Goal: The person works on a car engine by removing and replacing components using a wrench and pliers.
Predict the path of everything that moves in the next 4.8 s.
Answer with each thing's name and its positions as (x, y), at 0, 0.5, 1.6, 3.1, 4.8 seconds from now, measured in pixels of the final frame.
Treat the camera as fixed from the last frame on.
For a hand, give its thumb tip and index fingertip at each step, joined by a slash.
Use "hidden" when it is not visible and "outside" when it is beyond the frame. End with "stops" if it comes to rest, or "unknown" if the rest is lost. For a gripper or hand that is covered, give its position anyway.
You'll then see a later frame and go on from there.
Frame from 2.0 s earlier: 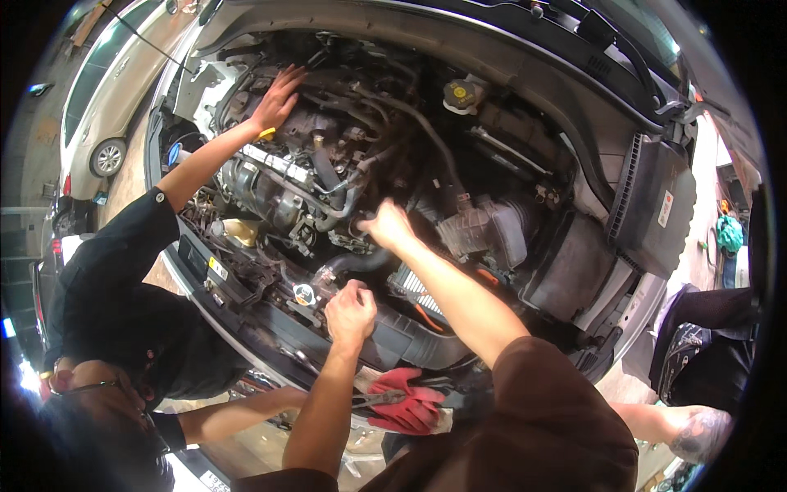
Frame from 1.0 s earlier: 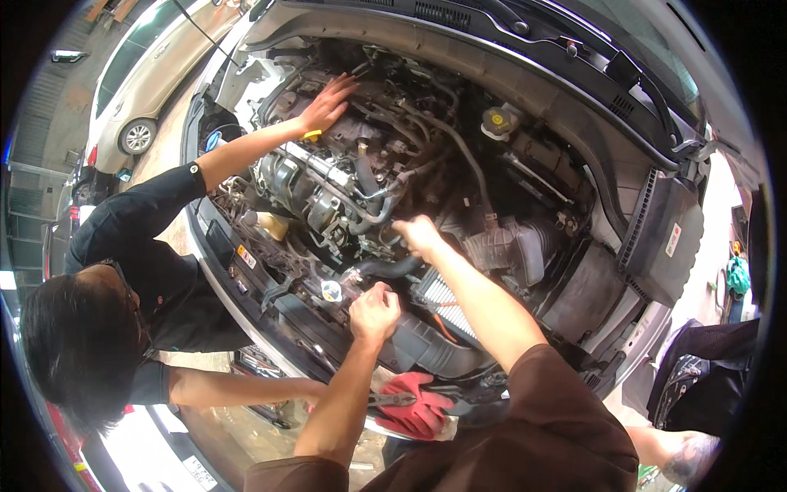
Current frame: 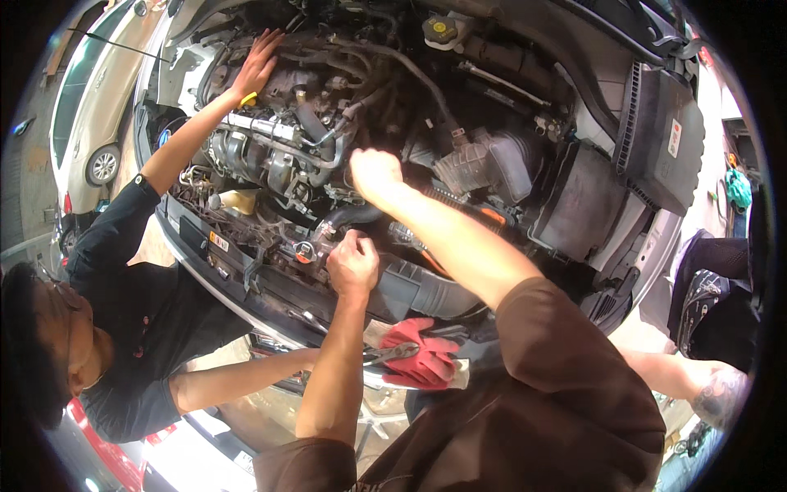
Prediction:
ratchet wrench with black handle and extension: (353, 170) (351, 174) (364, 189) (379, 184) (370, 186)
left hand: (362, 237)/(362, 239) (364, 238)/(362, 240) (368, 235)/(366, 236) (365, 171)/(384, 171) (351, 175)/(370, 174)
right hand: (361, 168)/(363, 169) (360, 167)/(365, 164) (364, 197)/(369, 190) (379, 194)/(393, 190) (369, 202)/(379, 193)

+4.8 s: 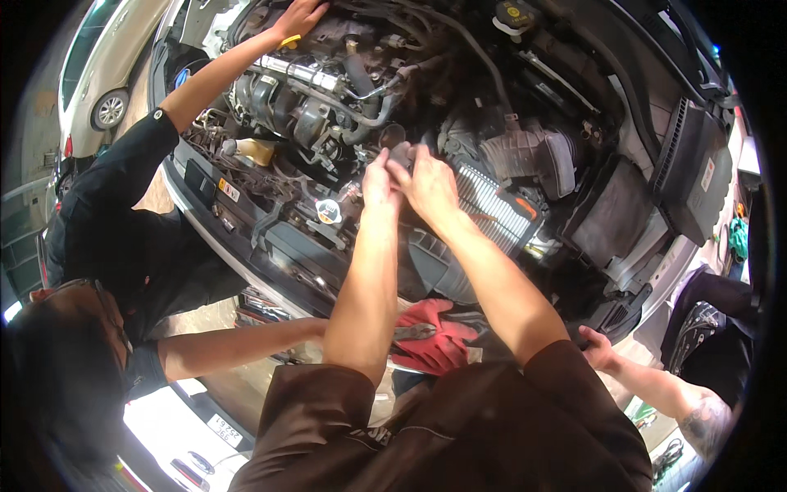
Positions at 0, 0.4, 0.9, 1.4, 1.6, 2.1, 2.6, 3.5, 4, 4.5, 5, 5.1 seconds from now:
ratchet wrench with black handle and extension: (401, 154) (402, 154) (394, 157) (396, 158) (392, 153) (388, 149) (387, 145) (419, 142) (427, 137) stops
left hand: (381, 140)/(400, 142) (384, 143)/(401, 143) (379, 145)/(397, 147) (380, 146)/(393, 149) (381, 142)/(403, 144) (401, 205)/(395, 206) (398, 204)/(393, 207) (389, 214)/(391, 213) (394, 213)/(394, 212) (394, 207)/(393, 209) stops
right hand: (399, 170)/(410, 163) (401, 169)/(411, 162) (397, 163)/(407, 149) (393, 170)/(406, 161) (396, 173)/(399, 162) (392, 159)/(395, 156) (379, 148)/(392, 162) (419, 147)/(424, 146) (426, 143)/(433, 139) (435, 138)/(442, 135) (426, 139)/(435, 148) (431, 139)/(443, 149)

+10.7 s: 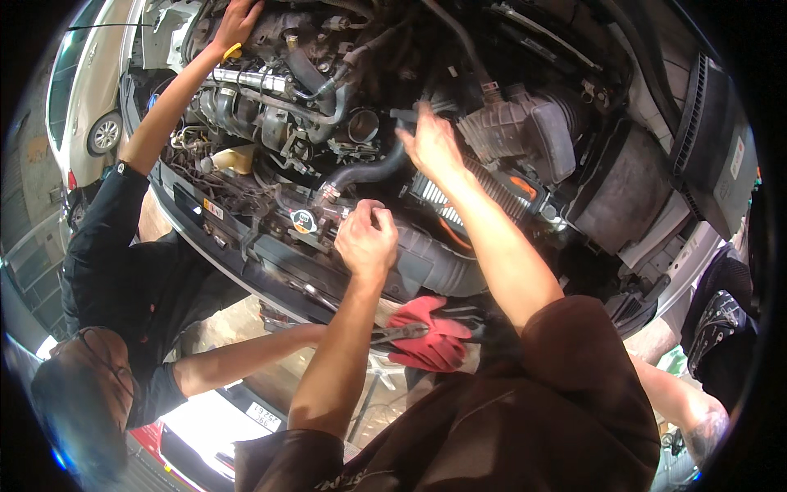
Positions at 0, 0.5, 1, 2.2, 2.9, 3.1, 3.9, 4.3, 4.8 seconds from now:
ratchet wrench with black handle and extension: (405, 116) (402, 118) (404, 116) (403, 116) (406, 122) (390, 109) (393, 116) (408, 117) (514, 339)
right hand: (400, 120)/(422, 120) (398, 125)/(418, 115) (398, 127)/(419, 118) (399, 121)/(419, 120) (407, 111)/(402, 121) (397, 117)/(402, 115) (401, 119)/(405, 121) (404, 114)/(422, 110) (516, 369)/(540, 336)

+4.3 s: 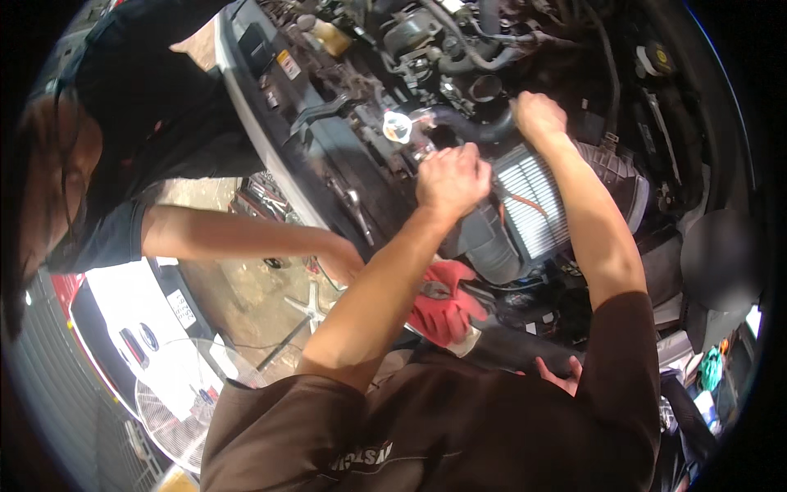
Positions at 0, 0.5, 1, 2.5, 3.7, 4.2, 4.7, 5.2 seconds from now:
ratchet wrench with black handle and extension: (515, 106) (547, 335) (506, 469) (418, 422) (395, 384) (464, 390) (506, 156) (497, 115)
left hand: (479, 158)/(471, 161) (461, 150)/(457, 136) (369, 171)/(370, 163) (393, 426)/(425, 412) (374, 382)/(412, 370) (444, 410)/(478, 383) (504, 197)/(517, 174) (487, 141)/(493, 121)
right hand: (517, 102)/(528, 109) (537, 363)/(563, 342) (499, 481)/(518, 466) (415, 422)/(436, 413) (382, 407)/(407, 376) (468, 385)/(491, 372) (522, 155)/(506, 152) (502, 105)/(482, 110)

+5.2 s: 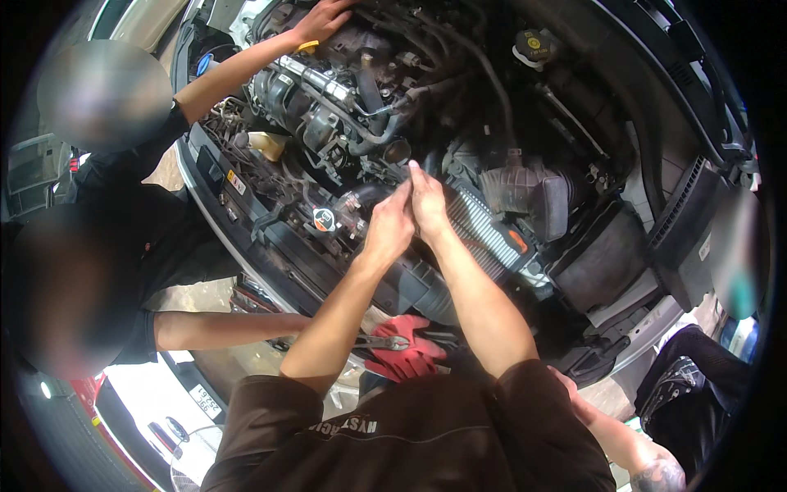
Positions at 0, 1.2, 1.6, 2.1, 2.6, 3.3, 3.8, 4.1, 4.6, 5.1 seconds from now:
ratchet wrench with black handle and extension: (408, 176) (395, 177) (409, 153) (404, 150) (415, 159) (418, 160) (422, 162) (421, 159) (407, 159) (419, 162)
left hand: (404, 204)/(406, 183) (391, 220)/(391, 205) (406, 197)/(404, 186) (418, 185)/(415, 168) (417, 206)/(420, 198) (437, 188)/(439, 190) (426, 203)/(418, 208) (416, 196)/(409, 193) (430, 198)/(431, 198) (420, 206)/(412, 212)
right hand: (410, 165)/(397, 175) (389, 177)/(390, 174) (399, 158)/(403, 154) (399, 155)/(402, 159) (412, 160)/(416, 164) (417, 158)/(425, 160) (420, 162)/(429, 162) (428, 141)/(426, 152) (413, 163)/(422, 160) (414, 162)/(424, 160)

